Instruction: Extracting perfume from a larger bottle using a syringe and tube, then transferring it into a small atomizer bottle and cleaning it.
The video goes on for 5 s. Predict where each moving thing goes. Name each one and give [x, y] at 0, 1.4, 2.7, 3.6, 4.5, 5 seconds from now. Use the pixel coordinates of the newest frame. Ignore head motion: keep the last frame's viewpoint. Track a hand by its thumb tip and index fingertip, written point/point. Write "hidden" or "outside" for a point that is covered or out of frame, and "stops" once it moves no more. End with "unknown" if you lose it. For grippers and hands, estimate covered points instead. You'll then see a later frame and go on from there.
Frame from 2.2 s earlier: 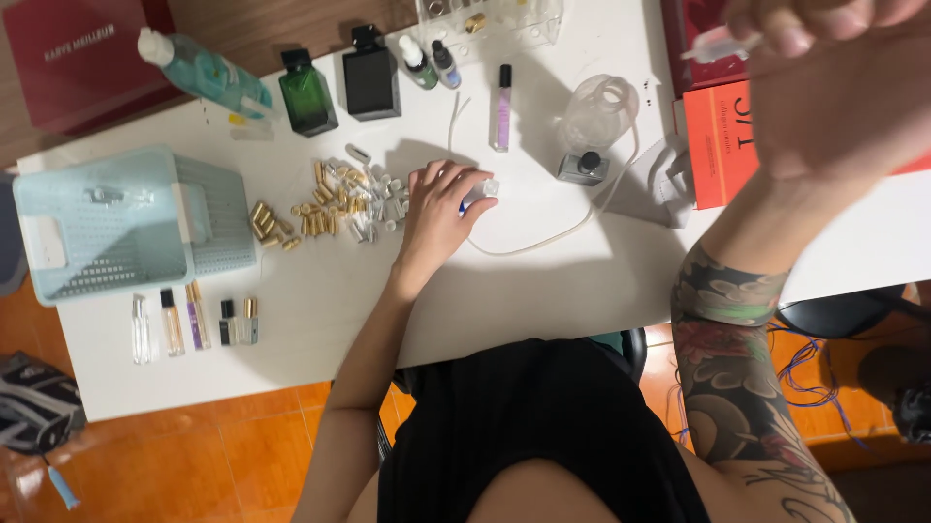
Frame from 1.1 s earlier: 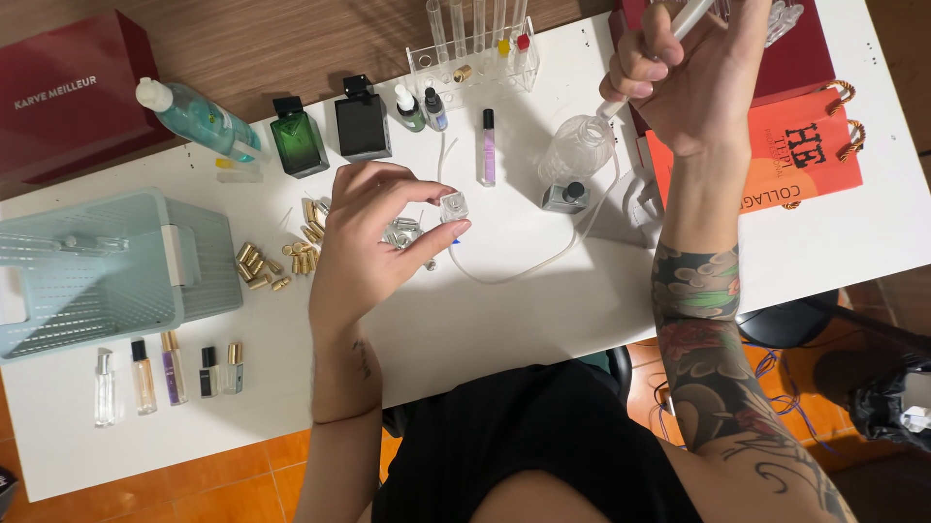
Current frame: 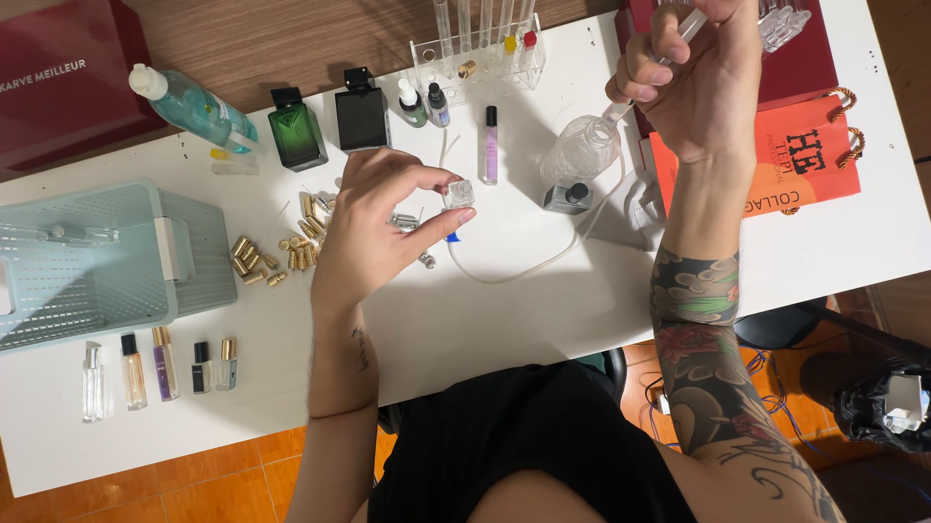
plastic syringe: [659, 64] [646, 69] [573, 94] [548, 112] [543, 126] [560, 110]
small clear glass atomizer bottle: [458, 195] [471, 181] [494, 181] [499, 184] [496, 187] [477, 171]
left hand: [468, 216]/[447, 187] [476, 204]/[459, 175] [503, 201]/[488, 173] [508, 204]/[489, 175] [508, 206]/[491, 179] [489, 194]/[471, 166]
right hand: [714, 2]/[691, 75] [694, 16]/[694, 69] [577, 81]/[628, 24] [551, 96]/[592, 38] [560, 96]/[590, 74] [590, 84]/[620, 39]

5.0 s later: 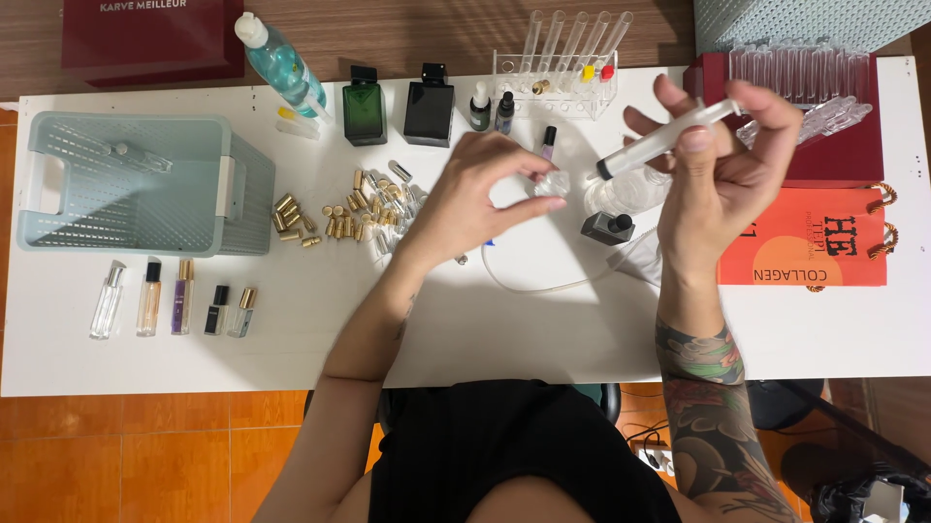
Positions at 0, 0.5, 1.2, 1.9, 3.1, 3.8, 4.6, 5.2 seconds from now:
plastic syringe: [659, 141] [562, 210] [510, 228] hidden [505, 239] stops
small clear glass atomizer bottle: [551, 183] [459, 129] [431, 115] [450, 122] [521, 183] [529, 199] [535, 210] [533, 211]
silver spray pump: hidden hidden hidden [467, 219] [686, 162] [606, 157] [552, 197] [549, 202]
left hand: [558, 206]/[547, 177] [469, 146]/[443, 115] [440, 134]/[413, 112] [459, 142]/[432, 118] [524, 207]/[513, 170] [535, 223]/[524, 187] [540, 233]/[525, 198] [540, 237]/[524, 200]
right hand: [689, 124]/[725, 91] [563, 199]/[577, 171] [519, 226]/[518, 210] [473, 230]/[468, 216] [690, 167]/[711, 144] [614, 168]/[621, 132] [547, 218]/[546, 170] [544, 221]/[543, 180]

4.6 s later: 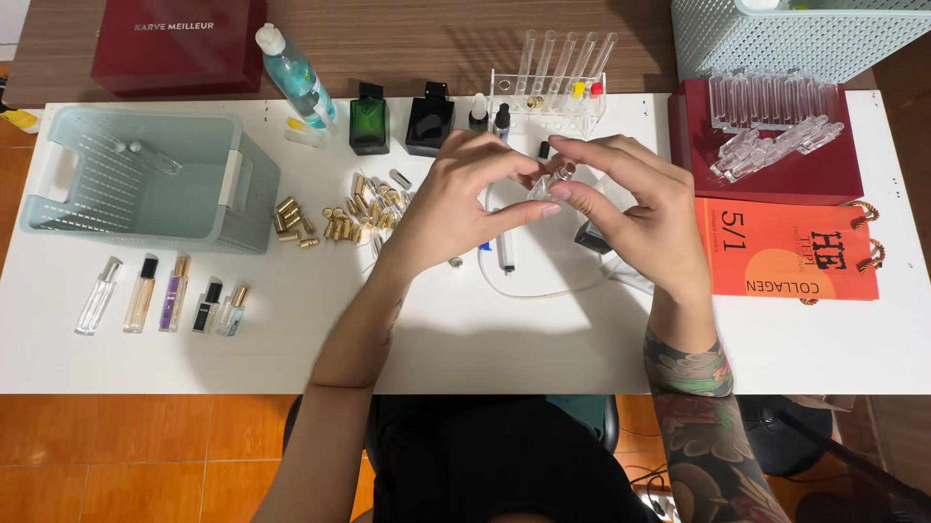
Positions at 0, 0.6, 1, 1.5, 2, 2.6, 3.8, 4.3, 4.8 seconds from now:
small clear glass atomizer bottle: [544, 189] [542, 191] [543, 189] [546, 190] [548, 187] [536, 173] [432, 113] [420, 110] [418, 107]
silver spray pump: [563, 170] [561, 173] [558, 177] [565, 177] [565, 173] [549, 158] [435, 89] [424, 85] [418, 83]
left hand: [549, 212]/[535, 178] [549, 216]/[534, 180] [547, 213]/[532, 180] [551, 214]/[538, 179] [553, 214]/[540, 176] [541, 193]/[521, 157] [444, 135]/[411, 112] [432, 129]/[396, 104] [429, 128]/[393, 106]
right hand: [557, 192]/[557, 142] [555, 193]/[556, 150] [564, 193]/[553, 158] [560, 191]/[563, 132] [565, 189]/[583, 104] [540, 160]/[583, 97] [432, 188]/[419, 172] [441, 189]/[443, 176] [457, 197]/[452, 169]

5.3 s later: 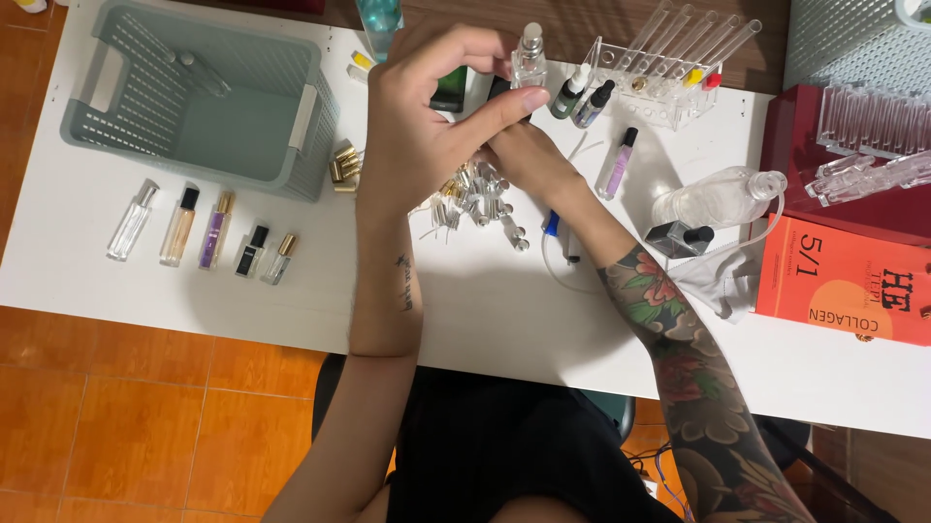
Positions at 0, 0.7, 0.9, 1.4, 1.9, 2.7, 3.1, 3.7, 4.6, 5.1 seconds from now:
small clear glass atomizer bottle: [528, 70] [537, 83] [540, 86] [642, 135] [727, 137] [674, 192] [652, 213] [749, 169] [701, 200] hidden
silver spray pump: [531, 39] [544, 53] [547, 57] [662, 113] [761, 105] [703, 169] [680, 194] [796, 147] [705, 188] hidden
left hand: [538, 95]/[503, 62] [541, 108]/[514, 67] [544, 113]/[519, 70] [639, 163]/[625, 129] [557, 76]/[545, 121] [467, 29]/[458, 106] [450, 15]/[446, 102] [452, 14]/[440, 101] outside/[506, 68] outside
right hand: [483, 152]/[481, 142] [489, 160]/[491, 143] [493, 163]/[493, 145] [645, 152]/[669, 100] [781, 128]/[736, 95] [807, 214]/[800, 199] [678, 215]/[658, 195] [824, 154]/[746, 166] [729, 173]/[734, 165] [633, 210]/[652, 203]

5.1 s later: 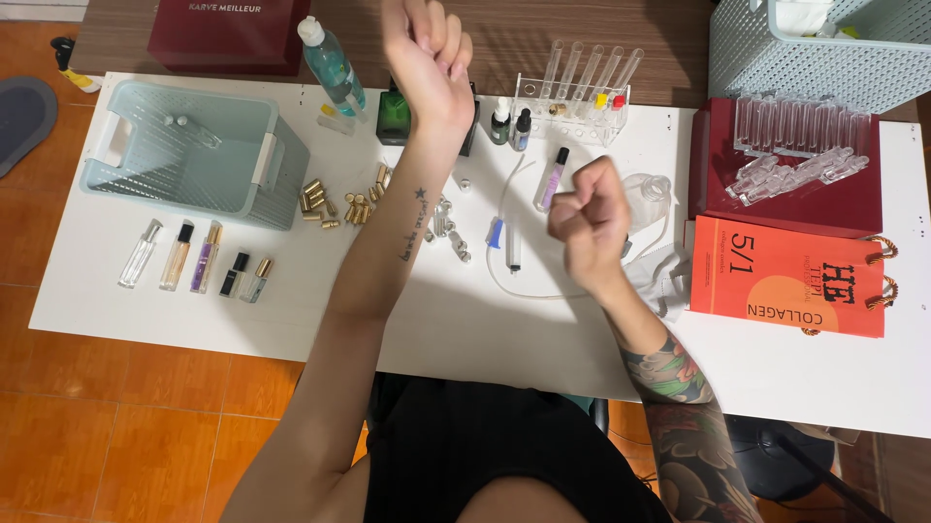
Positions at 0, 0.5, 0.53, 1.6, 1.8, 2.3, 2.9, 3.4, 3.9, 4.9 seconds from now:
left hand: outside/[416, 46] outside/[437, 38] outside/[450, 45] [566, 53]/[523, 67] [575, 70]/[531, 79] [578, 43]/[530, 65] [588, 28]/[543, 56] outside/[499, 39] [510, 15]/[493, 81] [504, 95]/[474, 149]
right hand: [574, 206]/[589, 197] [575, 203]/[588, 193] [584, 199]/[594, 189] [632, 161]/[648, 165] [670, 138]/[682, 152] [523, 241]/[547, 240] [563, 197]/[579, 195] [605, 176]/[619, 179] [614, 197]/[630, 201] [590, 210]/[606, 212]

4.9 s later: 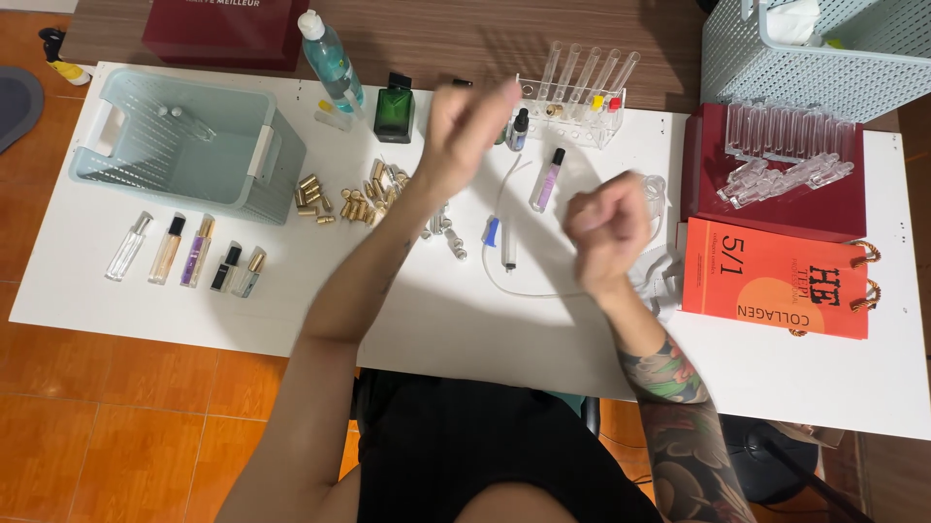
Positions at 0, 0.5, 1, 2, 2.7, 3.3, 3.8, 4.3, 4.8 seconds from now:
small clear glass atomizer bottle: hidden [618, 195] [577, 169] [536, 139] [567, 198] [572, 189] [562, 186] stops
silver spray pump: hidden [622, 184] [597, 163] [541, 117] hidden hidden hidden hidden hidden
silver atomizer cap: [454, 178] [454, 178] [488, 167] [586, 136] [590, 152] [589, 139] [576, 137] [568, 139] [569, 143]
left hand: [506, 94]/[474, 147] [600, 226]/[601, 170] [582, 193]/[566, 161] [536, 168]/[532, 141] [567, 206]/[570, 175] [570, 251]/[577, 92] [556, 228]/[566, 108] [561, 216]/[561, 113] [558, 209]/[560, 119]
right hand: [588, 210]/[604, 212] [672, 167]/[646, 138] [629, 154]/[602, 134] [582, 149]/[595, 128] [593, 183]/[615, 126] [563, 221]/[602, 107] [558, 216]/[624, 99] [566, 215]/[621, 102] [561, 211]/[618, 125]

